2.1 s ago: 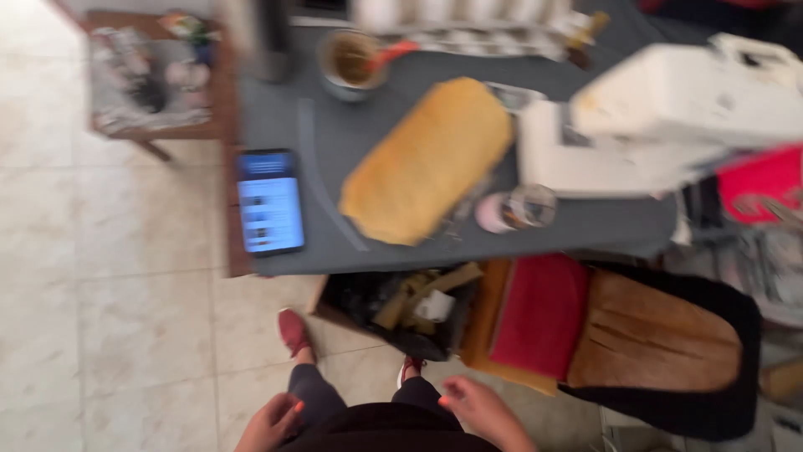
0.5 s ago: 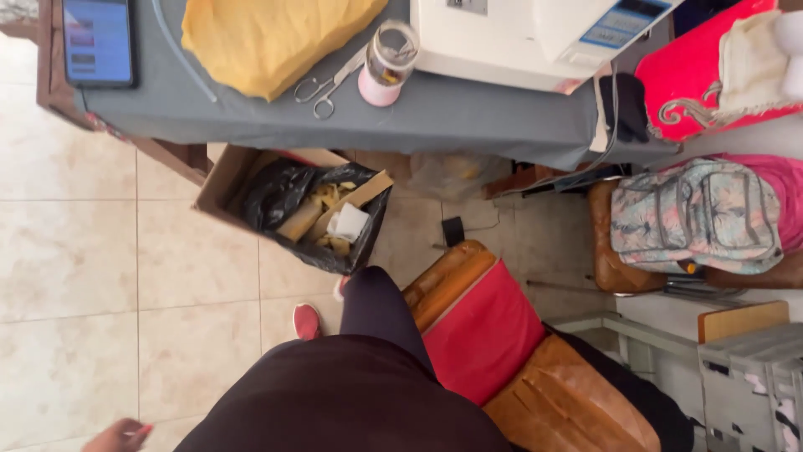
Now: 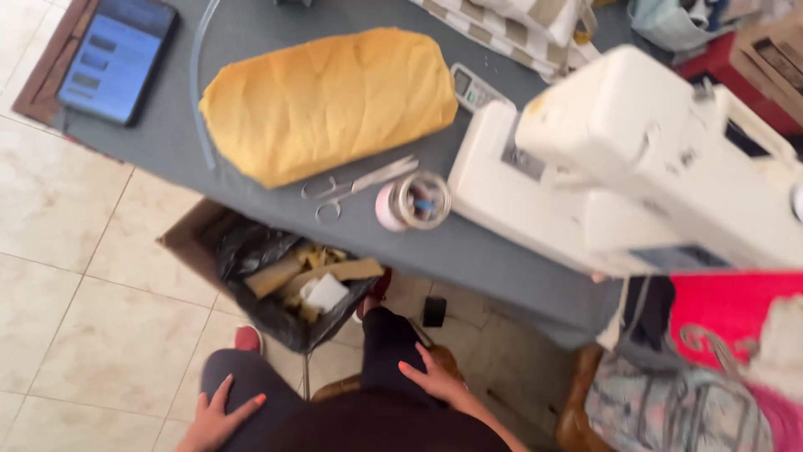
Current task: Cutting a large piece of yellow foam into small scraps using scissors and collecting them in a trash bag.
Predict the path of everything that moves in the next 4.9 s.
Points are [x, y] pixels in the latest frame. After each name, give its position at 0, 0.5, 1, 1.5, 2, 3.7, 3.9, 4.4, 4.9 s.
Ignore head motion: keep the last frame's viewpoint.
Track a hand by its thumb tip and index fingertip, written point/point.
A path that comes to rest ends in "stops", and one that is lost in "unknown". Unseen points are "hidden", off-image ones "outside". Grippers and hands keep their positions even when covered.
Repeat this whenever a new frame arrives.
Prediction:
metal scissors: [355, 187] [355, 187] [355, 187] [355, 187] [355, 187] [355, 187] [355, 187] [355, 187] [361, 209]
white foam piece: [326, 293] [326, 293] [326, 293] [326, 293] [326, 293] [326, 293] [326, 293] [323, 308] [309, 328]
left hand: [263, 402]/[228, 376] [285, 380]/[260, 376] [350, 446]/[349, 418] outside/[370, 435] [382, 397]/[370, 400] [295, 444]/[264, 431] [326, 371]/[314, 350] [325, 325]/[318, 312] [312, 342]/[301, 330]
right hand: [400, 364]/[418, 344] [430, 319]/[443, 290] [435, 395]/[422, 387] [431, 416]/[414, 392] outside unknown

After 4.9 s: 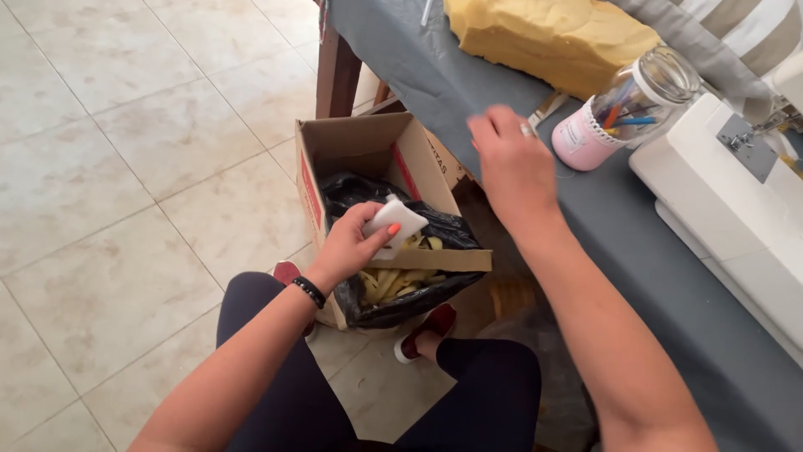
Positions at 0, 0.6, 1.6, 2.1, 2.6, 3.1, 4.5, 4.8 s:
metal scissors: [537, 117] [549, 158] [450, 283] [417, 305] [404, 289] [406, 299] [407, 299] [400, 301]
white foam piece: [397, 222] [370, 210] [378, 250] [385, 258] [381, 256] [381, 257] [371, 270] [383, 272]
left hand: [397, 229]/[391, 215] [367, 215]/[367, 207] [370, 259]/[372, 252] [376, 264]/[377, 255] [376, 263]/[362, 246] [370, 263]/[364, 243] [365, 273]/[358, 236] [382, 274]/[360, 251]
right hand: [476, 140]/[481, 127] [530, 208]/[580, 180] [443, 329]/[441, 321] [421, 326]/[405, 337] [397, 315]/[399, 335] [401, 321]/[399, 337] [400, 328]/[402, 347] [389, 332]/[394, 346]

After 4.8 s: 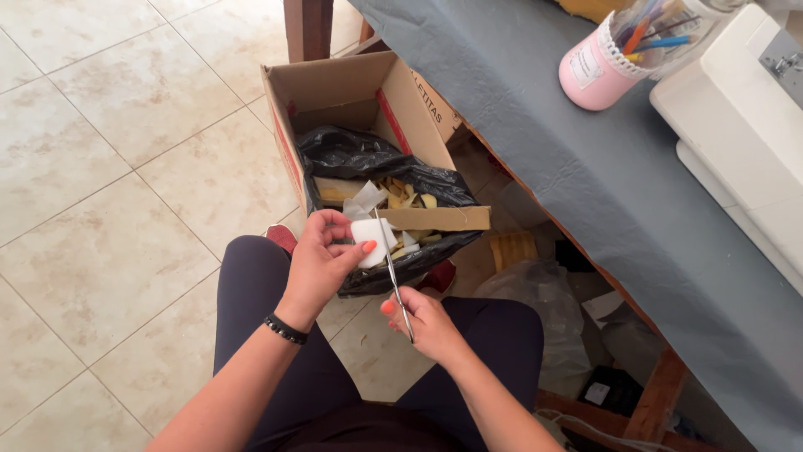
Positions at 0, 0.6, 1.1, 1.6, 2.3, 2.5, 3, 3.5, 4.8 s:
metal scissors: [391, 271] [386, 271] [390, 270] [379, 280] [463, 265] [451, 269] [458, 223] [454, 213] [407, 271]
thin white fabric scrap: [364, 200] [364, 200] [364, 200] [364, 200] [382, 206] [407, 169] [417, 236] [411, 264] [349, 248]
left hand: [370, 243]/[345, 218] [361, 232]/[351, 217] [366, 240]/[351, 237] [360, 250]/[353, 241] [363, 188]/[365, 192] [377, 155]/[374, 161] [388, 212]/[400, 200] [400, 302]/[414, 234] [360, 237]/[359, 238]
right hand: [381, 304]/[389, 316] [374, 306]/[390, 321] [379, 297]/[385, 314] [369, 313]/[382, 325] [466, 303]/[437, 312] [458, 306]/[428, 313] [413, 254]/[424, 258] [418, 251]/[420, 262] [399, 306]/[411, 320]

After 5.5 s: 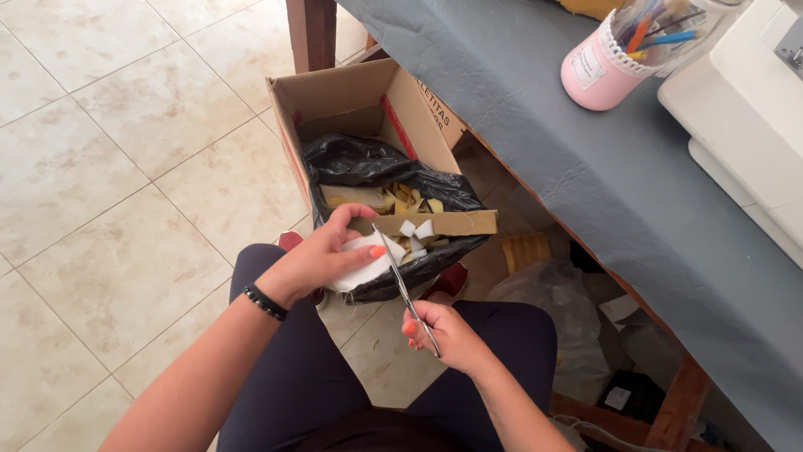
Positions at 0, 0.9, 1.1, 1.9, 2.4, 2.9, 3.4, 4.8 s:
metal scissors: [401, 286] [404, 290] [402, 285] [415, 278] [418, 283] [424, 273] [421, 274] [464, 271]
thin white fabric scrap: [364, 261] [380, 268] [374, 264] [389, 252] [386, 248] [382, 246] [392, 252] hidden
wide yellow foam offcut: [353, 198] [353, 198] [353, 198] [353, 198] [353, 198] [353, 198] [353, 198] [387, 190]
left hand: [381, 249]/[376, 221] [389, 263]/[367, 236] [383, 256]/[362, 228] [381, 252]/[396, 244] [379, 242]/[392, 237] [375, 239]/[383, 239] [384, 247]/[389, 257] [368, 205]/[375, 174]
right hand: [401, 322]/[412, 335] [409, 322]/[409, 337] [401, 319]/[412, 334] [407, 322]/[442, 300] [412, 331]/[448, 306] [428, 327]/[462, 292] [423, 322]/[457, 289] [451, 310]/[453, 318]

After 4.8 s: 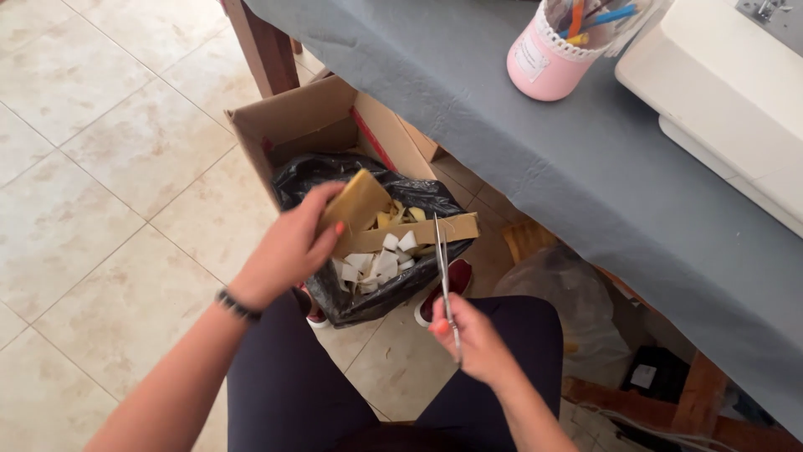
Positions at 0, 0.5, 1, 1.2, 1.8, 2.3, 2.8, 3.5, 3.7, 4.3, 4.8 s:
metal scissors: [444, 279] [382, 291] [385, 287] [391, 297] [386, 292] [383, 300] [388, 290] [381, 294] [393, 296] [378, 287] [374, 293]
wide yellow foam offcut: [353, 207] [344, 280] [337, 278] [326, 277] [342, 279] [335, 288] [323, 275] [329, 275] [322, 262] [331, 268] [342, 272]
left hand: [337, 225]/[341, 192] [335, 296]/[331, 253] [327, 289]/[320, 260] [313, 286]/[312, 258] [336, 295]/[325, 259] [313, 281]/[321, 260] [309, 271]/[310, 250] [318, 266]/[322, 249] [311, 264]/[306, 241] [323, 273]/[313, 254] [343, 277]/[321, 264]
right hand: [434, 321]/[439, 328] [371, 318]/[386, 336] [375, 316]/[384, 333] [387, 321]/[389, 335] [371, 319]/[384, 338] [376, 332]/[388, 333] [384, 322]/[395, 331] [372, 331]/[390, 341] [387, 327]/[390, 332] [366, 319]/[380, 333] [358, 323]/[370, 333]

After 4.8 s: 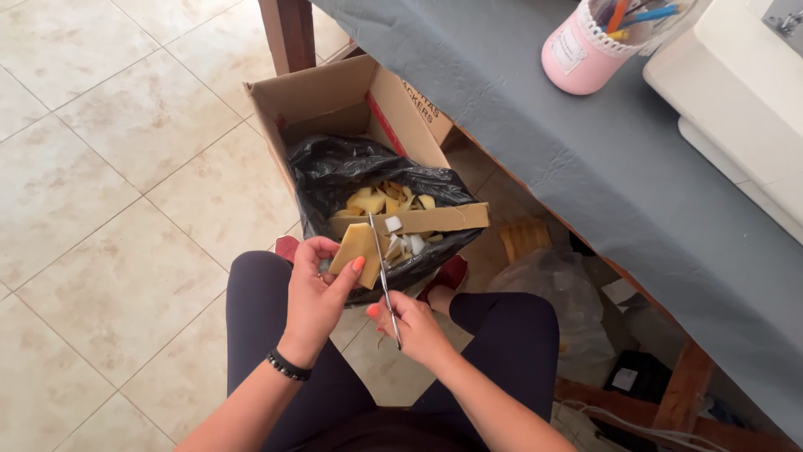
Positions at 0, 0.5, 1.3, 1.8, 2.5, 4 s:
wide yellow foam offcut: [355, 255] [338, 251] [349, 262] [346, 259] [349, 251] [357, 250]
left hand: [357, 260]/[334, 246] [336, 255]/[324, 238] [346, 257]/[343, 233] [350, 254]/[337, 236] [355, 258]/[341, 223] [358, 257]/[337, 231]
right hand: [367, 306]/[377, 318] [381, 310]/[384, 321] [378, 320]/[388, 320] [379, 315]/[394, 325] [366, 315]/[385, 330] [363, 318]/[382, 332]

